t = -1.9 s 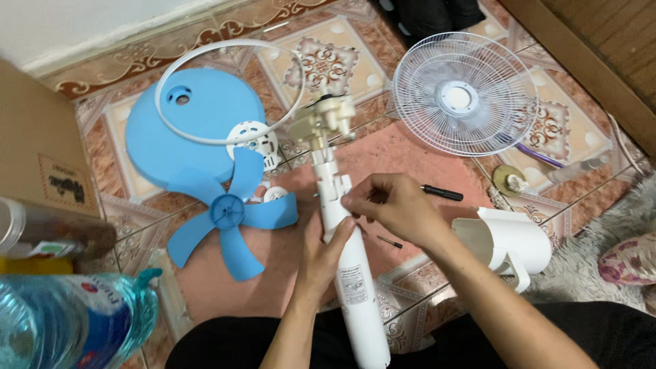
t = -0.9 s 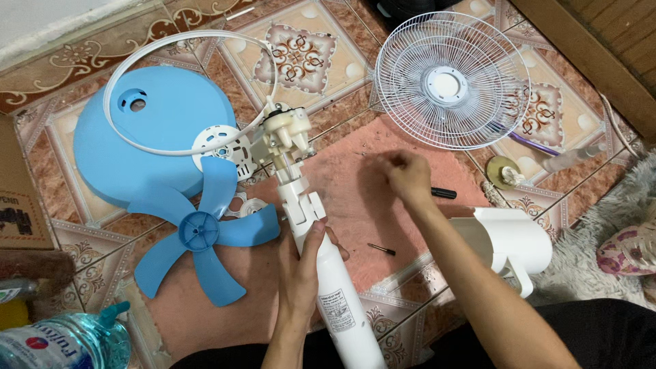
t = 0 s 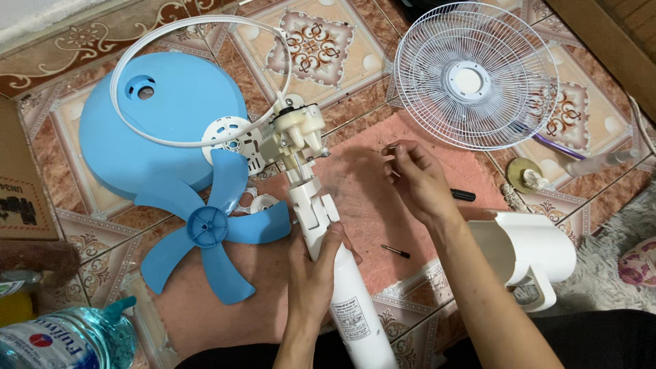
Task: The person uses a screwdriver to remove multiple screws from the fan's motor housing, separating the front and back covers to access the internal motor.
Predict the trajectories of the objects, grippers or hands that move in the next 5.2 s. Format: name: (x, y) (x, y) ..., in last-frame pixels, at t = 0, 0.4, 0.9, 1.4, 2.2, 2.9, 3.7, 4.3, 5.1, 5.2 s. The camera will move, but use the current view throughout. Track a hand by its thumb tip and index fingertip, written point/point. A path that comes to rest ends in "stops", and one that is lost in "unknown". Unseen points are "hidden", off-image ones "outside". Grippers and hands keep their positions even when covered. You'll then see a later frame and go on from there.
white fan column with motor: (327, 242) (326, 241) (328, 241) (329, 242) (330, 241) (316, 248) (290, 255) (124, 349) (379, 279) (379, 280)
white plastic motor cover: (523, 251) (523, 251) (523, 251) (523, 251) (523, 251) (523, 251) (650, 276) (525, 318) stops
left hand: (340, 230)/(346, 248) (339, 228)/(343, 237) (346, 229)/(348, 238) (355, 236)/(343, 234) (357, 237)/(346, 231) (338, 239)/(325, 231) (307, 245)/(296, 235) (113, 300)/(125, 277) (417, 324)/(408, 298) (417, 329)/(407, 300)
right hand: (399, 155)/(395, 157) (404, 154)/(401, 151) (394, 165)/(389, 155) (385, 156)/(379, 150) (412, 145)/(406, 132) (369, 216)/(375, 184) (632, 285)/outside (412, 302)/(406, 243) (288, 237)/(300, 210) (278, 233)/(281, 228)

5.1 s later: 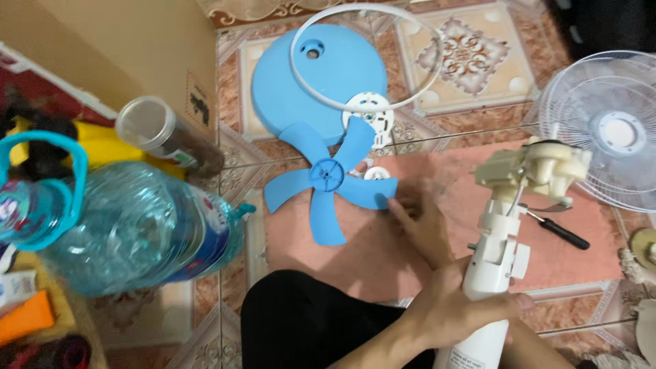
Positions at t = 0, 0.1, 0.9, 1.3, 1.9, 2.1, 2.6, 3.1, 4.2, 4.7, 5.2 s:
white fan column with motor: (492, 261) (493, 261) (506, 280) (497, 277) (507, 271) (511, 278) (512, 284) (508, 282) (405, 215) (441, 236) (478, 282)
blue fan blade: (327, 175) (327, 173) (310, 164) (296, 182) stops
white plastic pin: hidden hidden hidden (346, 182) hidden hidden hidden (423, 201) stops
white plastic washer: hidden hidden hidden (379, 202) (379, 202) (379, 202) (379, 202) (433, 209) (442, 220) stops
left hand: (528, 305)/(510, 291) (528, 308)/(510, 291) (533, 342)/(532, 313) (525, 330)/(515, 302) (531, 331)/(527, 292) (544, 341)/(537, 294) (539, 346)/(528, 302) (539, 343)/(528, 301) (432, 246)/(418, 211) (477, 280)/(456, 233) (514, 322)/(489, 259)
right hand: (391, 208)/(405, 191) (386, 200)/(386, 198) (379, 200)/(380, 208) (363, 221)/(370, 234) (352, 199)/(344, 180) (374, 199)/(373, 180) (379, 214)/(385, 196) (422, 223)/(431, 203) (501, 187)/(499, 185) (502, 188)/(500, 190) (529, 297)/(524, 285)

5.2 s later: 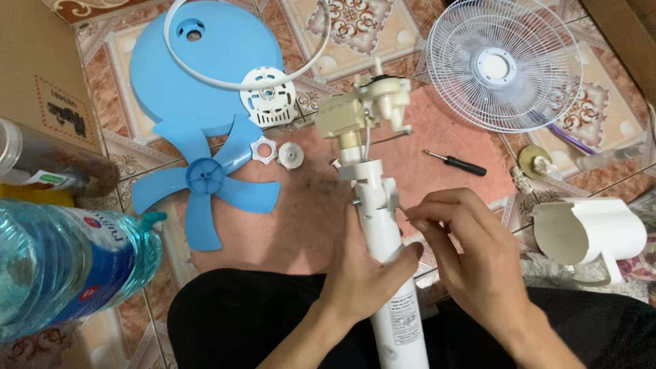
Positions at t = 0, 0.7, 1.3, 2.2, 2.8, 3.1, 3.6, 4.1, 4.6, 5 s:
white fan column with motor: (381, 225) (389, 225) (390, 226) (352, 193) (355, 182) (353, 184) (354, 184) (356, 196) (368, 205) (372, 220)
small silver screw: (403, 210) (410, 231) (405, 229) hidden hidden hidden hidden hidden hidden hidden
left hand: (414, 252)/(388, 202) (406, 240)/(402, 214) (405, 238)/(400, 219) (372, 213)/(366, 193) (372, 211)/(361, 184) (370, 216)/(358, 187) (371, 216)/(358, 186) (378, 226)/(365, 203) (391, 237)/(380, 213) (394, 244)/(384, 222)
right hand: (420, 226)/(414, 217) (419, 243)/(419, 239) (409, 250)/(408, 240) (404, 139)/(404, 139) (427, 114)/(425, 115) (435, 115)/(430, 113) (434, 111)/(430, 114) (434, 116)/(430, 118) (437, 131)/(440, 140) (445, 235)/(447, 209)

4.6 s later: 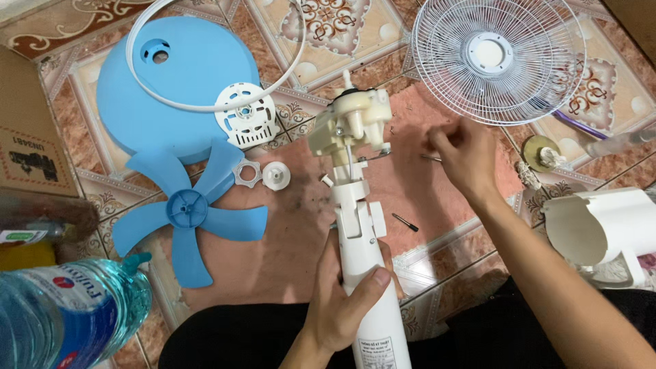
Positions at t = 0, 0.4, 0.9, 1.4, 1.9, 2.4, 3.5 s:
white fan column with motor: (360, 238) (366, 254) (373, 262) (400, 316) (420, 366) (460, 365) (459, 352)
small silver screw: hidden (444, 246) (456, 274) (528, 356) outside outside (484, 340)
left hand: (388, 276)/(375, 245) (392, 282)/(380, 254) (404, 284)/(391, 249) (434, 344)/(412, 300) outside/(418, 323) outside/(467, 344) outside/(468, 337)
right hand: (433, 135)/(437, 145) (450, 262)/(450, 231) (461, 296)/(462, 254) outside/(542, 327) outside outside/(578, 358) (477, 352)/(503, 316)

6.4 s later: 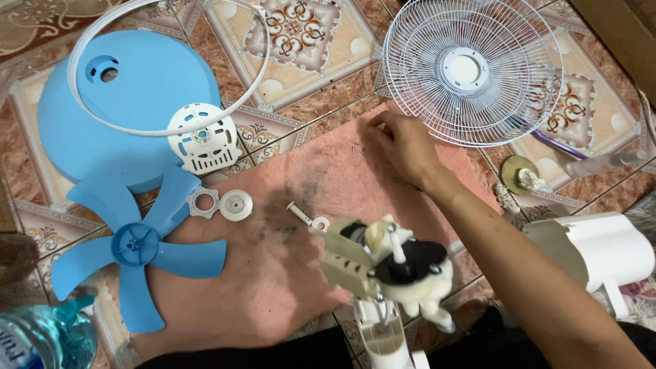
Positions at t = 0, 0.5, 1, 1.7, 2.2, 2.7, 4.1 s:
small silver screw: hidden (517, 358) outside outside hidden hidden hidden
right hand: (372, 136)/(371, 129) outside/(522, 360) outside outside outside outside outside

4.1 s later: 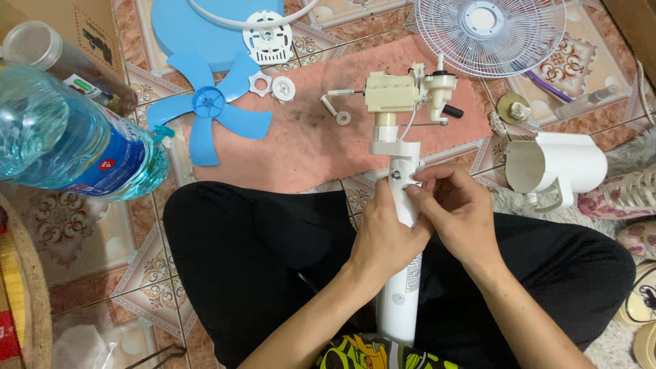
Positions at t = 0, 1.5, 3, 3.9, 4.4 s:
white fan column with motor: (403, 205) (401, 201) (375, 204) stops
left hand: (429, 213)/(402, 194) (426, 213)/(400, 195) (359, 194)/(385, 193) (360, 195)/(381, 179) (360, 195)/(378, 179)
right hand: (411, 195)/(416, 182) (421, 186)/(402, 179) (417, 197)/(412, 188) (410, 205)/(403, 193) (398, 186)/(417, 194)

